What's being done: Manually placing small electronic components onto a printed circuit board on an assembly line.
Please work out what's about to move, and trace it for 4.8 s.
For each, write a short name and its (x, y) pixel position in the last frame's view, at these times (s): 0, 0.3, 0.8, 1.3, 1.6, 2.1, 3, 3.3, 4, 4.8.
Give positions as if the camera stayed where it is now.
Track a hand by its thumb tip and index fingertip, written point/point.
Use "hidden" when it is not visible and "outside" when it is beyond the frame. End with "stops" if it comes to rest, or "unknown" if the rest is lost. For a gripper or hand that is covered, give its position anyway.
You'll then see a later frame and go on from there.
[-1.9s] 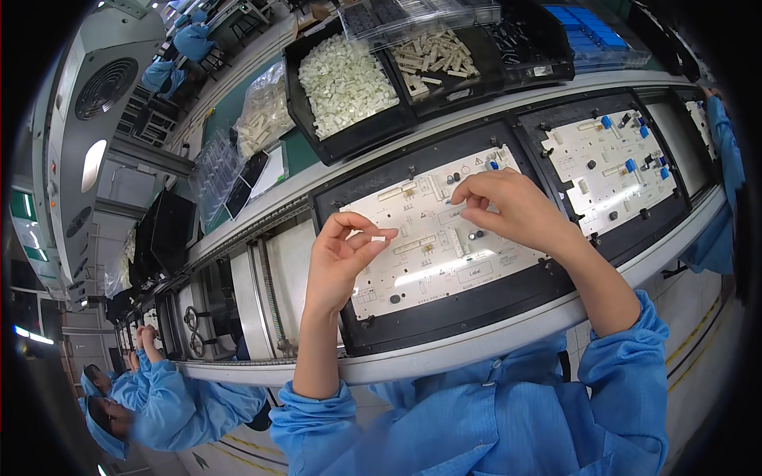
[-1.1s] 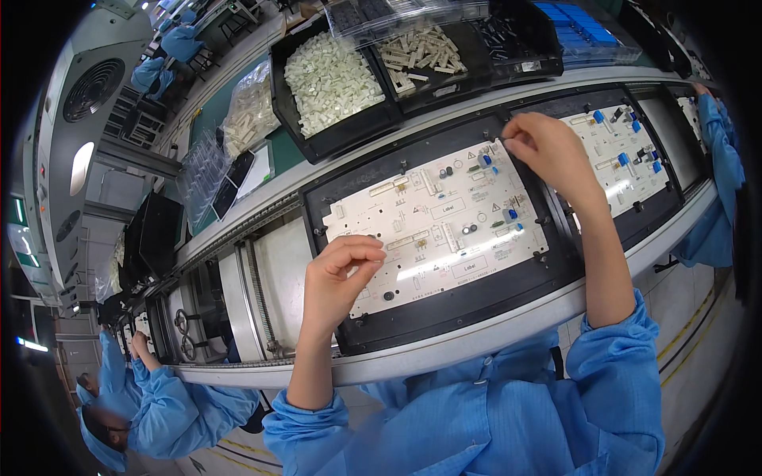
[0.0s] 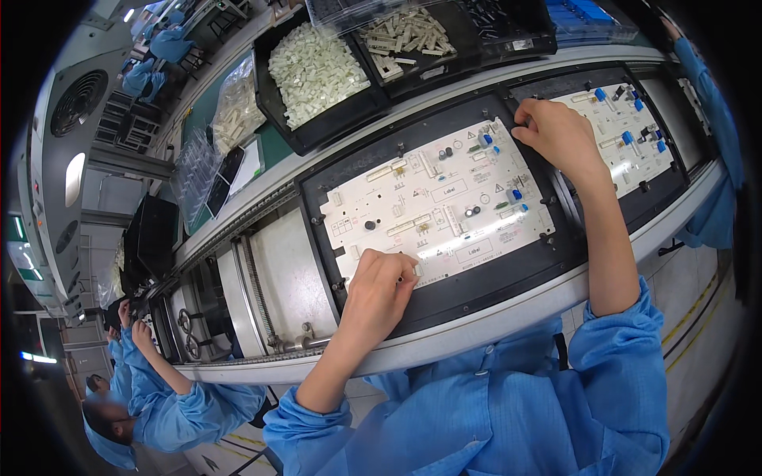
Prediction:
white circuit board on black carrier: (435, 211) (435, 211) (435, 211) (420, 219) (400, 224) (385, 231) stops
black cylindrical capacitor: hidden hidden hidden hidden (497, 15) (465, 59) (402, 152) (395, 163) (407, 159) (407, 159)
black cylindrical capacitor: hidden hidden hidden hidden hidden hidden (348, 175) (351, 173) (403, 199) (424, 216)
left hand: (412, 280)/(406, 278) (415, 281)/(424, 272) (400, 296)/(426, 268) (336, 267)/(324, 234) (300, 280)/(284, 251) (408, 165)/(383, 156) (344, 176)/(346, 162) (346, 177)/(345, 162) (398, 203)/(396, 186) (419, 217)/(418, 202)
right hand: (523, 132)/(527, 122) (513, 109)/(515, 99) (474, 31)/(469, 17) (498, 19)/(496, 6) (503, 27)/(493, 15) (405, 144)/(391, 129) (421, 149)/(412, 138) (413, 157)/(406, 147) (407, 156)/(390, 134) (403, 139)/(399, 130)

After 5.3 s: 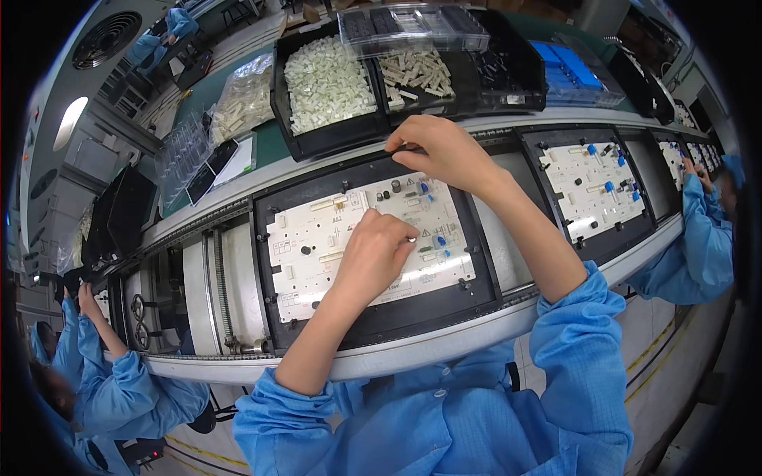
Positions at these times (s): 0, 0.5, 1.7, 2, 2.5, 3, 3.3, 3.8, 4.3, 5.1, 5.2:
black cylindrical capacitor: (411, 238) (438, 233) stops
black rectangular relay: hidden hidden (440, 180) (459, 178) stops
black rectangular relay: hidden hidden hidden hidden (450, 236) (487, 222) stops
blue box capacitor: hidden hidden hidden hidden hidden hidden hidden (536, 79) (406, 214) (385, 186) (386, 186)
blue box capacitor: hidden hidden hidden hidden hidden hidden hidden hidden (426, 210) (458, 191) (459, 191)
left hand: (407, 246)/(412, 233) (394, 234)/(395, 221) (372, 223)/(373, 214) (370, 223)/(371, 216) (362, 223)/(364, 214) (336, 221)/(337, 215) (324, 220)/(325, 214) (344, 214)/(344, 203) (404, 228)/(400, 208) (379, 195)/(375, 182) (380, 195)/(377, 182)
right hand: (401, 155)/(397, 145) (379, 29)/(394, 23) (456, 186)/(450, 173) (465, 187)/(454, 174) (480, 242)/(473, 225) (565, 77)/(563, 64) (554, 69)/(547, 54) (543, 95)/(542, 80) (427, 216)/(420, 202) (464, 197)/(454, 180) (464, 197)/(454, 180)

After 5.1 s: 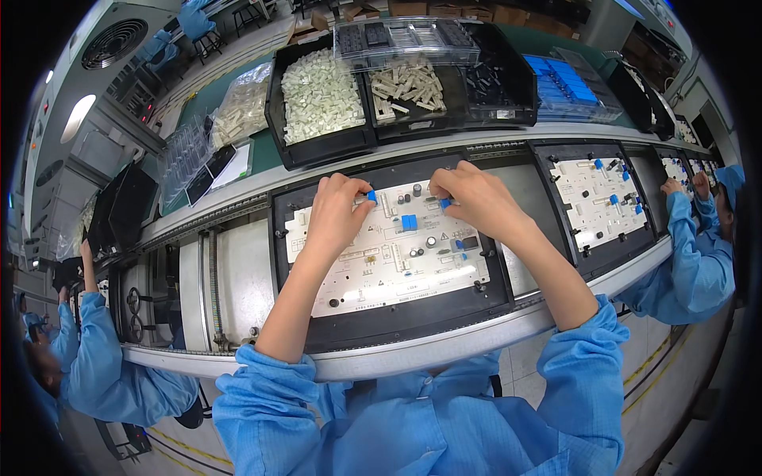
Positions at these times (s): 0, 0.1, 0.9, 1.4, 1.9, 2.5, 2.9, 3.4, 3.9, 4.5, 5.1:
blue box capacitor: (406, 223) (406, 223) (393, 244) (394, 248) (395, 242) stops
blue box capacitor: (413, 221) (413, 221) (440, 218) (449, 203) stops
blue box capacitor: (445, 203) (446, 204) (451, 207) (468, 259) (467, 255) (464, 249) stops
left hand: (369, 205)/(366, 192) (370, 205)/(368, 192) (390, 252)/(387, 238) (391, 257)/(390, 241) (323, 220)/(321, 214) (285, 224)/(284, 221) (278, 220)/(284, 210) (277, 218)/(283, 207) (280, 219)/(286, 210) (281, 219)/(286, 211) (287, 221)/(289, 209)
right hand: (452, 209)/(442, 192) (452, 209)/(442, 192) (450, 225)/(444, 209) (479, 265)/(474, 250) (471, 266)/(470, 250) (369, 424)/(366, 407) (364, 421)/(365, 407) stops

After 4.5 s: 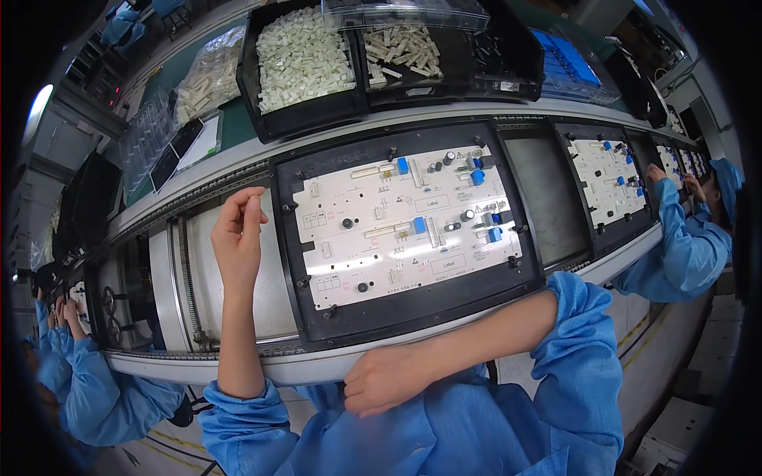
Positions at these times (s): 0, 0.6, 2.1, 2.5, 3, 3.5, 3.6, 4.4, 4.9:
white circuit board on black carrier: (405, 226) (405, 226) (406, 226) (432, 208) (448, 205) stops
white circuit board on black carrier: (79, 307) (79, 307) (79, 307) (106, 303) (112, 296) (145, 294) (153, 299) (255, 259) (255, 259)
left hand: (256, 200)/(262, 191) (263, 202)/(265, 187) (223, 201)/(235, 192) (144, 310)/(133, 306) (150, 315)/(139, 322) (247, 315)/(232, 316) (285, 321)/(265, 319) (397, 334)/(389, 313) (276, 117)/(281, 111)
right hand: (368, 417)/(365, 402) (367, 415)/(368, 401) (353, 361)/(334, 325) (363, 314)/(359, 293) (368, 293)/(370, 278) (389, 87)/(385, 80) (396, 78)/(390, 68) (372, 78)/(377, 73) (336, 110)/(340, 103)

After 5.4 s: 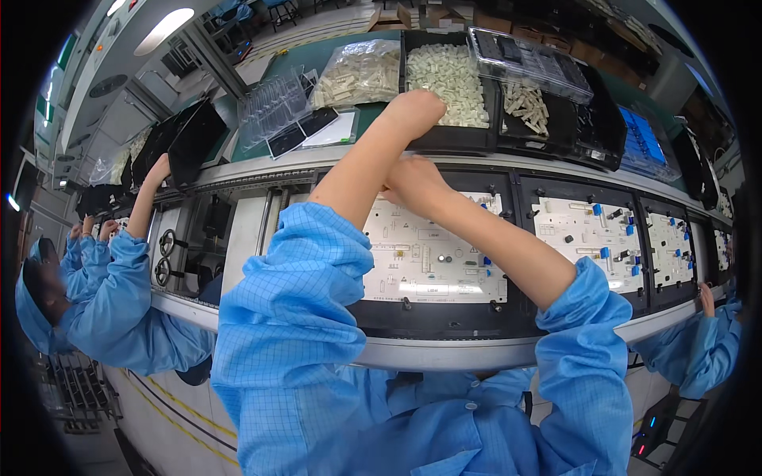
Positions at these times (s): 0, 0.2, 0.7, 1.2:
left hand: (427, 116)/(427, 116) (424, 115)/(426, 115) (459, 103)/(458, 100) (385, 226)/(382, 223)
right hand: (387, 193)/(386, 183) (379, 188)/(377, 175) (531, 121)/(535, 121) (493, 125)/(493, 117)

